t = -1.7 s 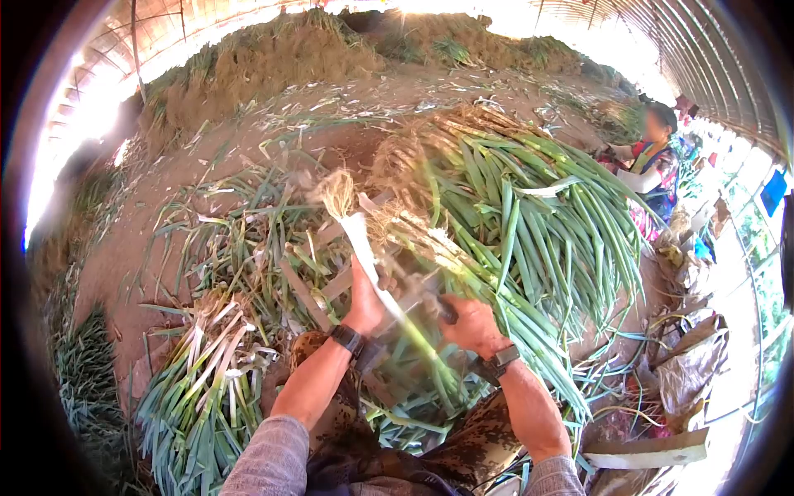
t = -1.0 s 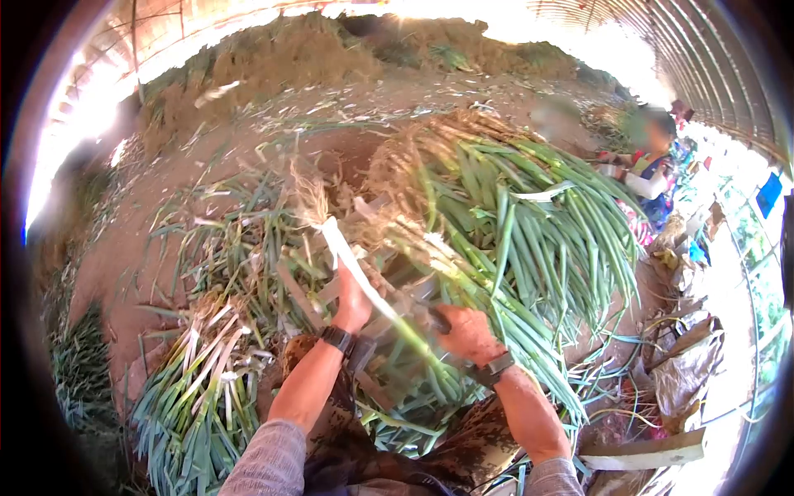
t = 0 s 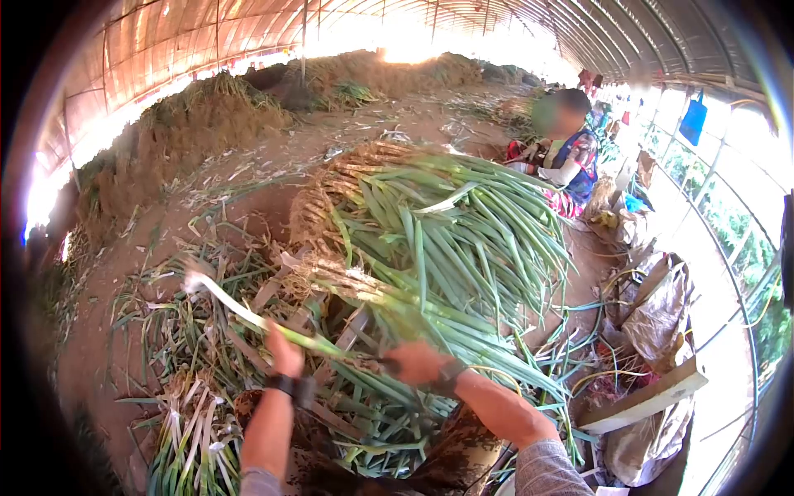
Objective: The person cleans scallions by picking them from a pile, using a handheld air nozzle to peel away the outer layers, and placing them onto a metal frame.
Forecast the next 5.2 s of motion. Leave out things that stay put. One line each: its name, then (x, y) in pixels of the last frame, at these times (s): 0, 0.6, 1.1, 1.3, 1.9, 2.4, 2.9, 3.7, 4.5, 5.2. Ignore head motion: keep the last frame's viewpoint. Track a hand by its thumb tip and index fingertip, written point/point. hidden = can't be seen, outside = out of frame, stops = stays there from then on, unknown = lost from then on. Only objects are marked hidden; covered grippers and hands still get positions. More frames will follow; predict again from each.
handheld air nozzle: (376, 363) (417, 336) (432, 341) (441, 338) (451, 340) (404, 358) (369, 341) (399, 332) (386, 330) (389, 331)
scallion with curved white stem: (283, 332) (72, 299) (199, 403) (199, 403) (199, 403) hidden hidden hidden hidden hidden
long scallion: hidden hidden (355, 297) (355, 297) (361, 301) (334, 337) (330, 325) (357, 339) (343, 333) (349, 340)
left hand: (262, 319)/(278, 323) (75, 292)/(73, 293) (328, 319)/(330, 324) (364, 306)/(366, 311) (335, 284)/(348, 285) (297, 300)/(314, 304) (280, 290)/(309, 289) (339, 311)/(342, 315) (307, 293)/(324, 295) (322, 301)/(331, 302)
right hand: (394, 370)/(390, 360) (419, 344)/(427, 335) (435, 353)/(441, 345) (444, 348)/(451, 342) (450, 354)/(454, 345) (412, 367)/(413, 351) (377, 348)/(374, 335) (400, 340)/(402, 328) (389, 337)/(388, 318) (392, 339)/(390, 324)

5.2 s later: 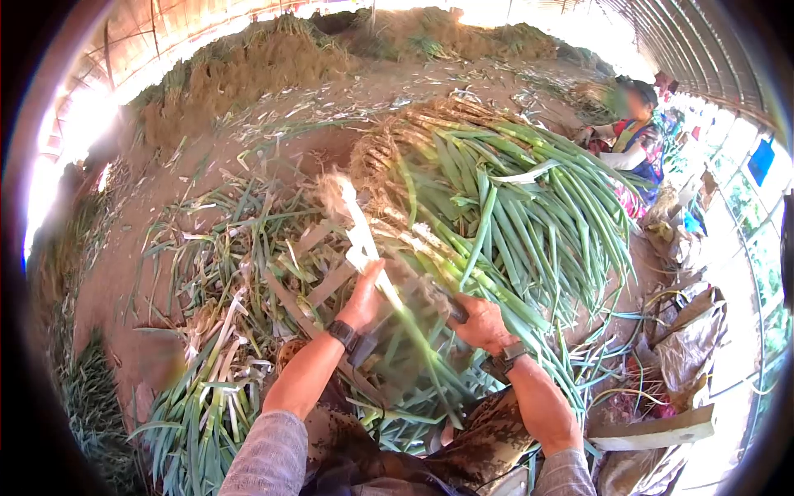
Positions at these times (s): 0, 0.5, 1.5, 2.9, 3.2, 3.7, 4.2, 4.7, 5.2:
handheld air nozzle: (448, 305) (448, 300) (489, 322) (512, 315) (498, 330) (481, 343) (472, 324) (486, 319) (492, 320)
long scallion: (399, 305) (407, 304) (142, 255) (217, 354) (217, 354) (217, 354) (217, 354) (217, 354) hidden
thick scallion: hidden hidden hidden (451, 260) (431, 284) (406, 290) (406, 290) (411, 285) (423, 277)
left hand: (379, 259)/(388, 261) (393, 272)/(402, 268) (94, 151)/(106, 164) (458, 252)/(452, 245) (421, 277)/(417, 271) (376, 304)/(375, 309) (383, 279)/(383, 278) (388, 277)/(386, 278) (399, 254)/(401, 258)
right hand: (449, 314)/(450, 296) (449, 308)/(450, 288) (491, 332)/(497, 321) (514, 331)/(518, 323) (505, 345)/(509, 334) (485, 353)/(489, 337) (479, 332)/(484, 324) (491, 331)/(495, 321) (497, 337)/(502, 327)

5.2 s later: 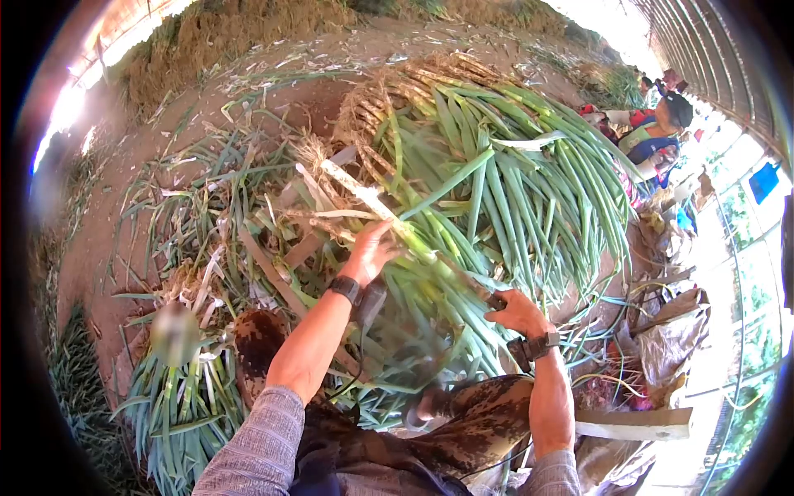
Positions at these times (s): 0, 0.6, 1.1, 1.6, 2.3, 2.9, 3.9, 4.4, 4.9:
handheld air nozzle: (484, 294) (468, 301) (420, 313) (424, 327) (430, 284) (439, 275) (416, 263) (413, 273) (410, 266)
thick scallion: (416, 243) (331, 255) (336, 269) (338, 272) (371, 265) (371, 271) (346, 272) (356, 264) (364, 272)
left hand: (387, 215)/(389, 219) (265, 188)/(278, 185) (312, 204)/(329, 210) (326, 215)/(332, 219) (353, 226)/(367, 226) (351, 222)/(369, 232) (324, 212)/(349, 235) (344, 231)/(350, 224) (351, 226)/(365, 233)
right hand: (488, 313)/(493, 302) (469, 322)/(466, 304) (430, 326)/(428, 300) (433, 331)/(436, 319) (431, 295)/(438, 277) (440, 286)/(446, 268) (418, 274)/(426, 259) (417, 279)/(421, 265) (411, 274)/(417, 257)

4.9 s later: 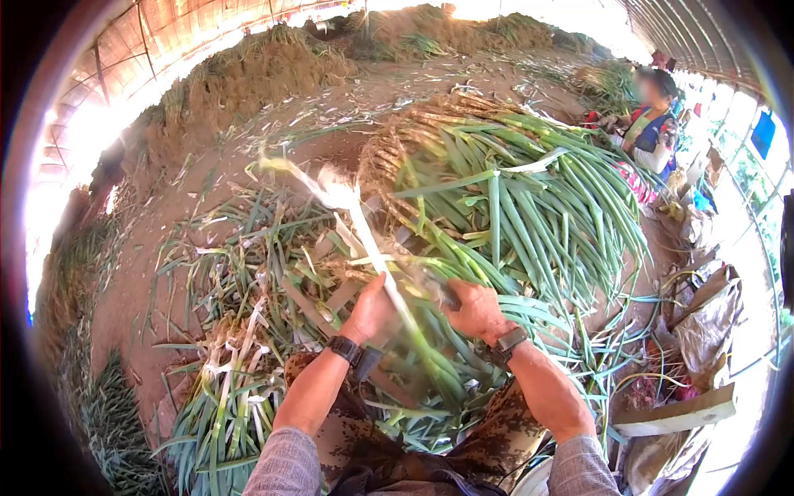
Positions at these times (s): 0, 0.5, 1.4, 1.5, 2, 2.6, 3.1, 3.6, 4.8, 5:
handheld air nozzle: (442, 294) (496, 323) (485, 322) (480, 322) (502, 317) (508, 333) (487, 343) (484, 345) (450, 306) (443, 301)
thick scallion: (402, 308) (316, 291) (221, 374) (221, 374) (221, 374) (221, 374) hidden hidden hidden hidden
leafy scallion: hidden (427, 300) (427, 300) (427, 300) (426, 294) (406, 293) (389, 308) (393, 313) (400, 301) (398, 303)
left hand: (385, 266)/(398, 271) (235, 222)/(261, 226) (383, 291)/(385, 293) (400, 290)/(402, 293) (402, 270)/(400, 282) (378, 263)/(392, 259) (352, 255)/(371, 257) (352, 254)/(370, 259) (367, 258)/(398, 254) (367, 259)/(396, 256)
right hand: (443, 301)/(446, 285) (503, 336)/(509, 324) (496, 334)/(501, 322) (492, 332)/(497, 322) (509, 328)/(515, 322) (511, 345)/(513, 330) (491, 347)/(496, 340) (494, 348)/(496, 343) (456, 313)/(457, 298) (447, 306)/(449, 289)

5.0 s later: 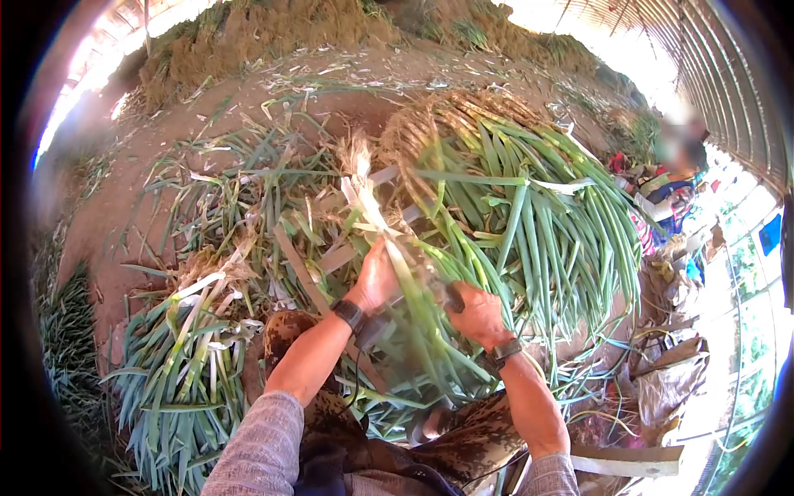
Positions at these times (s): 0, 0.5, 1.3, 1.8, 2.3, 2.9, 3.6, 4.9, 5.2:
handheld air nozzle: (447, 294) (443, 279) (454, 320) (458, 294) (456, 305) (443, 287) (486, 326) (502, 339) (500, 335)
leafy scallion: (408, 285) (412, 292) (377, 283) (423, 307) (401, 296) (415, 315) (152, 190) (214, 313) (214, 313)
left hand: (381, 230)/(411, 235) (393, 240)/(416, 247) (348, 233)/(369, 237) (404, 264)/(425, 269) (379, 250)/(389, 250) (404, 282)/(406, 281) (128, 101)/(131, 119) (407, 250)/(404, 255) (419, 265)/(423, 268)
right hand: (450, 300)/(456, 283) (440, 289)/(448, 273) (455, 333)/(459, 322) (457, 302)/(463, 280) (455, 315)/(461, 297) (442, 295)/(449, 275) (491, 342)/(497, 332) (505, 353)/(511, 348) (500, 345)/(507, 339)

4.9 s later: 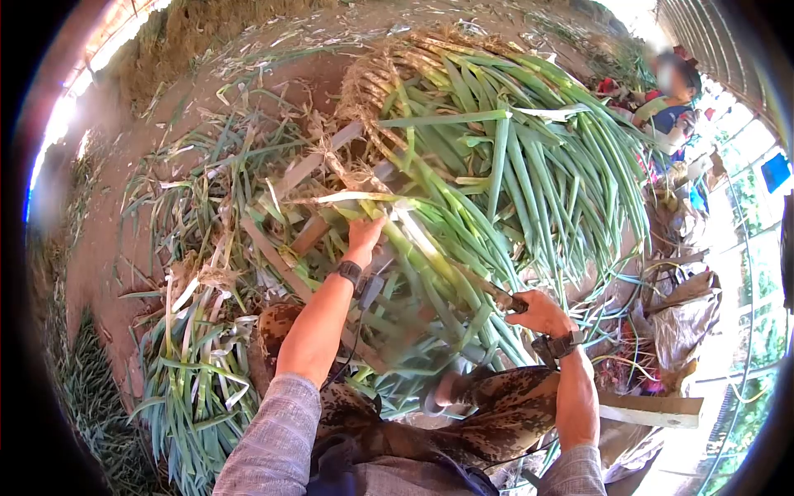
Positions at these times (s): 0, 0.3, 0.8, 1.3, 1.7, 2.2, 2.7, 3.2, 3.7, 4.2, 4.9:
handheld air nozzle: (504, 299) (500, 295) (480, 270) (461, 306) (436, 285) (416, 274) (467, 305) (459, 298) (446, 284) (427, 264) (430, 272)
leafy scallion: (428, 252) (413, 254) (404, 282) (374, 265) (373, 268) (357, 270) (366, 282) (364, 280) (368, 270) (373, 282) (383, 288)
thin scallion stalk: (378, 196) (384, 211) (475, 182) (440, 229) stops
left hand: (383, 212)/(381, 217) (397, 229)/(402, 230) (381, 254)/(388, 253) (342, 229)/(358, 226) (357, 240)/(370, 241) (329, 234)/(355, 235) (318, 235)/(332, 234) (350, 248)/(340, 245) (338, 223)/(337, 222) (353, 244)/(362, 231) (333, 217)/(351, 216)
right hand: (508, 315)/(515, 307) (501, 308)/(509, 298) (484, 281)/(488, 272) (474, 315)/(473, 292) (447, 291)/(449, 279) (421, 282)/(424, 261) (473, 328)/(473, 307) (468, 314)/(465, 296) (451, 293)/(451, 276) (435, 274)/(435, 248) (439, 283)/(430, 256)

